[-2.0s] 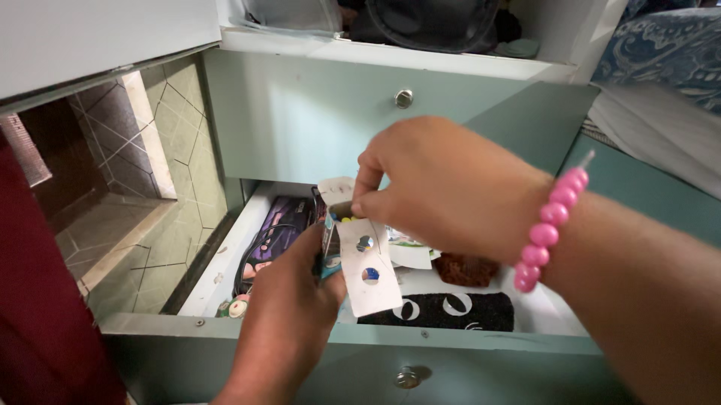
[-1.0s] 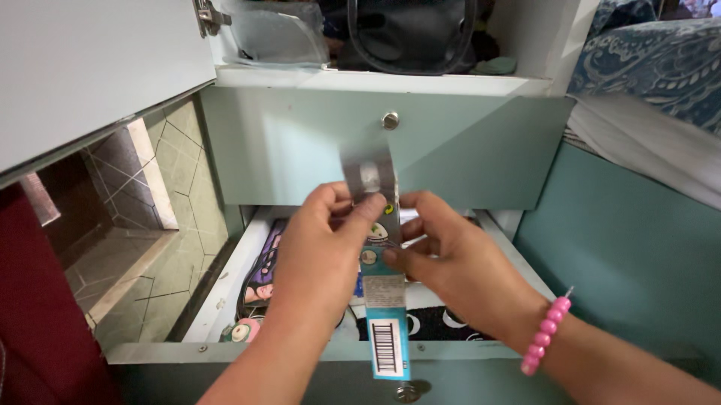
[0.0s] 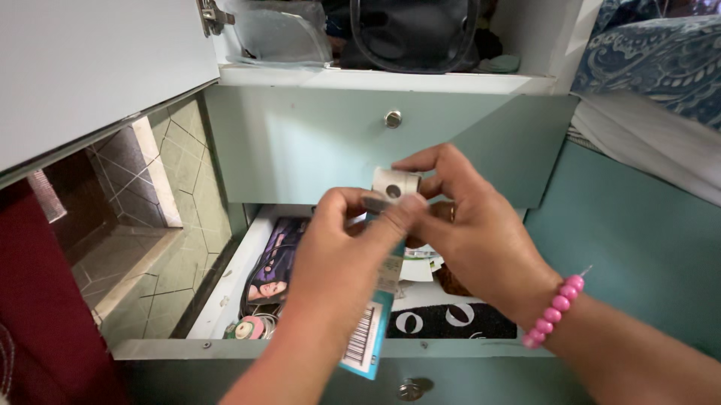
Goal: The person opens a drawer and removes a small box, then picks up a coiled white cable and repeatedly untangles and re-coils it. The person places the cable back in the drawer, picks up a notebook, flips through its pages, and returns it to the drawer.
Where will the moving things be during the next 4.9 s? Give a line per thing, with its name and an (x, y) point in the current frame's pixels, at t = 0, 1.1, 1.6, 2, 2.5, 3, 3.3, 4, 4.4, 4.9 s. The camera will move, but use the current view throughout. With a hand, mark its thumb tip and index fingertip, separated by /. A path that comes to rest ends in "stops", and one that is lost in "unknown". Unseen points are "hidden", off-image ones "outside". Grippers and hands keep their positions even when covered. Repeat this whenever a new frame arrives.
small teal and grey cardboard box: (381, 276) (356, 230) (362, 234) (362, 231) (382, 229) (427, 245) (483, 271) (510, 247) (494, 268) (492, 279)
left hand: (408, 207)/(385, 216) (370, 268)/(341, 217) (376, 274)/(341, 216) (376, 276)/(348, 224) (379, 270)/(363, 217) (410, 266)/(429, 225) (446, 309)/(437, 254) (422, 320)/(404, 312) (416, 325)/(400, 324) (417, 321)/(404, 325)
right hand: (400, 211)/(401, 174) (387, 176)/(375, 171) (392, 168)/(378, 176) (388, 182)/(380, 172) (386, 250)/(409, 184) (453, 247)/(445, 227) (512, 248)/(523, 253) (526, 254)/(540, 247) (505, 291)/(504, 274) (499, 319)/(500, 300)

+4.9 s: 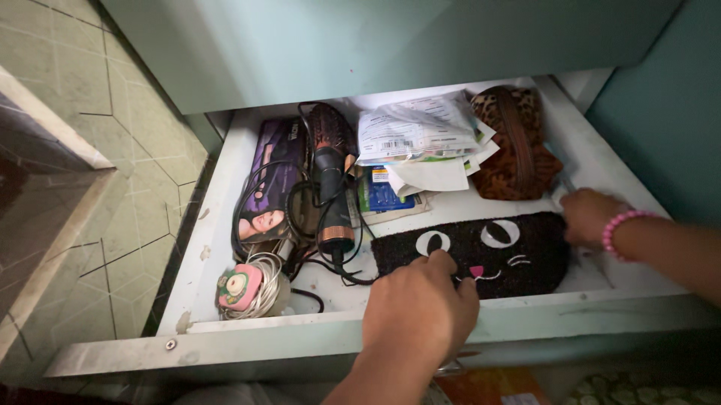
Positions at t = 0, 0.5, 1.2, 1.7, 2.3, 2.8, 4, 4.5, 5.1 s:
small teal and grey cardboard box: (560, 186) (576, 221) stops
small pink case with avocado design: (239, 286) (239, 286) (239, 286) (239, 286) (239, 286) (239, 286) (239, 286) (245, 290) (236, 264)
left hand: (468, 282)/(446, 280) (468, 277)/(451, 281) (412, 315)/(406, 278) (391, 337)/(389, 283) (397, 316)/(399, 280) (407, 355)/(398, 285) (404, 322)/(372, 303) (248, 249)/(236, 247) (250, 274)/(227, 266)
right hand: (566, 237)/(568, 211) (471, 270)/(468, 255) (468, 320)/(460, 282) (482, 375)/(470, 322) (487, 393)/(471, 330) (488, 388)/(478, 327) (464, 321)/(478, 295) (460, 281)/(476, 292) (464, 282)/(483, 307)

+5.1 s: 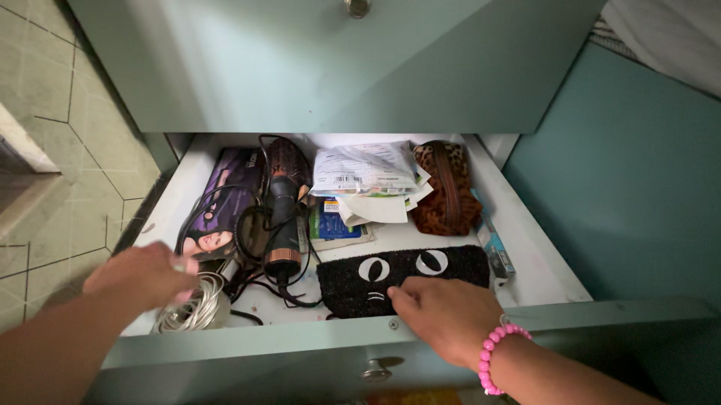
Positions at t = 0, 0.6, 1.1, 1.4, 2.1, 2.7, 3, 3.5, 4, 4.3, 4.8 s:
coiled white cable: (194, 306) (203, 299) (178, 287) (139, 225) (434, 119) hidden hidden hidden hidden hidden outside
small pink case with avocado design: (184, 276) (314, 286) stops
left hand: (196, 287)/(173, 280) (232, 314)/(210, 308) (206, 272)/(191, 283) (156, 195)/(137, 214) (278, 110)/(282, 131) (322, 105)/(288, 66) outside/(288, 39) unknown
right hand: (395, 290)/(413, 314) (397, 289)/(413, 313) (397, 292)/(412, 314) (396, 295)/(410, 310) (478, 25)/(415, 63) (434, 92)/(392, 22) (309, 229)/(348, 52) unknown

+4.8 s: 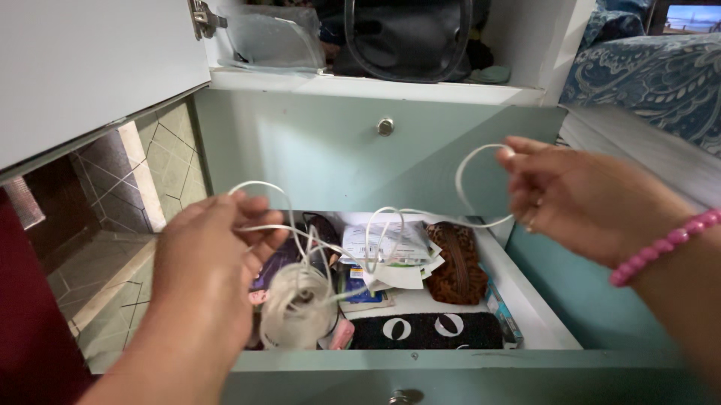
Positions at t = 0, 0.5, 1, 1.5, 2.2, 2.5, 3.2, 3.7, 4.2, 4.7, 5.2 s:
coiled white cable: (297, 304) (277, 297) (363, 265) (375, 267) (414, 228) (493, 201) (574, 207) (495, 174) (481, 172) (530, 175) (537, 171)
left hand: (225, 195)/(249, 199) (177, 205)/(190, 206) (334, 110)/(353, 93) (332, 229)/(337, 255) (259, 259)/(270, 255) (210, 258)/(220, 252) (113, 283)/(111, 274) (316, 190)/(305, 170) (384, 224)/(366, 233) (226, 233)/(225, 245) (194, 292)/(201, 270)
right hand: (522, 155)/(505, 149) (625, 170)/(607, 167) (398, 289)/(403, 271) (379, 243)/(364, 251) (417, 179)/(417, 206) (500, 161)/(507, 183) (594, 166)/(586, 175) (527, 132)/(496, 142) (507, 124)/(476, 138) (560, 136)/(541, 148) (576, 128)/(531, 148)

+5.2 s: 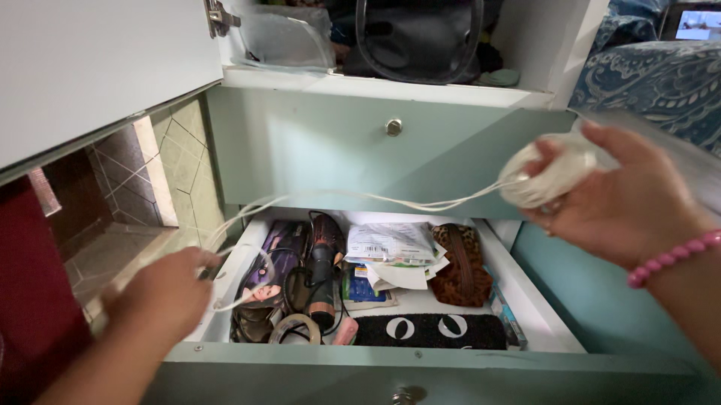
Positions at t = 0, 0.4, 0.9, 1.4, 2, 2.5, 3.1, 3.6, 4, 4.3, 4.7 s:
coiled white cable: (548, 172) (493, 188) (506, 169) (593, 173) (495, 181) (414, 227) (420, 247) (464, 293) (431, 278) (359, 228) (387, 235)
left hand: (204, 284)/(210, 263) (331, 203)/(290, 176) (369, 237)/(359, 253) (230, 250)/(233, 252) (265, 231)/(297, 242) (330, 187)/(373, 200) (373, 197)/(410, 204) (259, 183)/(313, 188) (225, 201)/(263, 201) (348, 235)/(355, 239) (354, 259)/(345, 276)
right hand: (587, 130)/(541, 150) (514, 149)/(504, 161) (520, 133)/(517, 163) (624, 135)/(606, 143) (482, 206)/(462, 197) (388, 233)/(384, 242) (395, 238)/(402, 257) (462, 251)/(471, 270) (422, 241)/(430, 247) (353, 196)/(340, 244) (387, 197)/(381, 227)

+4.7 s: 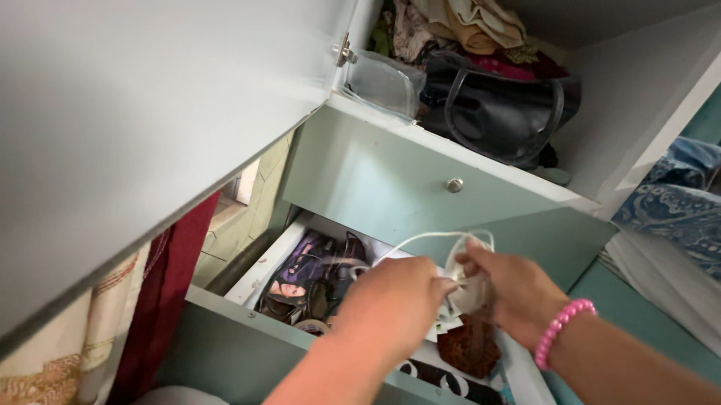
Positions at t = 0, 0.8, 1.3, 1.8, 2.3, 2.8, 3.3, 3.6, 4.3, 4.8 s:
coiled white cable: (469, 277) (528, 352) (492, 319) (484, 293) (562, 271) (529, 253) (540, 270) (539, 274) (645, 267) (594, 301)
left hand: (446, 287)/(427, 299) (374, 252)/(350, 268) (308, 200)/(305, 238) (255, 213)/(266, 238) (240, 241)/(250, 242) (308, 220)/(300, 211) (509, 301)/(484, 301) (487, 253)/(463, 275) (320, 242)/(309, 242) (324, 234)/(320, 241)
right hand: (470, 245)/(457, 269) (511, 326)/(511, 345) (484, 291)/(484, 302) (486, 267)/(468, 272) (591, 250)/(558, 249) (574, 228)/(530, 226) (589, 226)/(565, 255) (582, 229)/(552, 261) (670, 244)/(645, 252) (598, 283)/(575, 287)

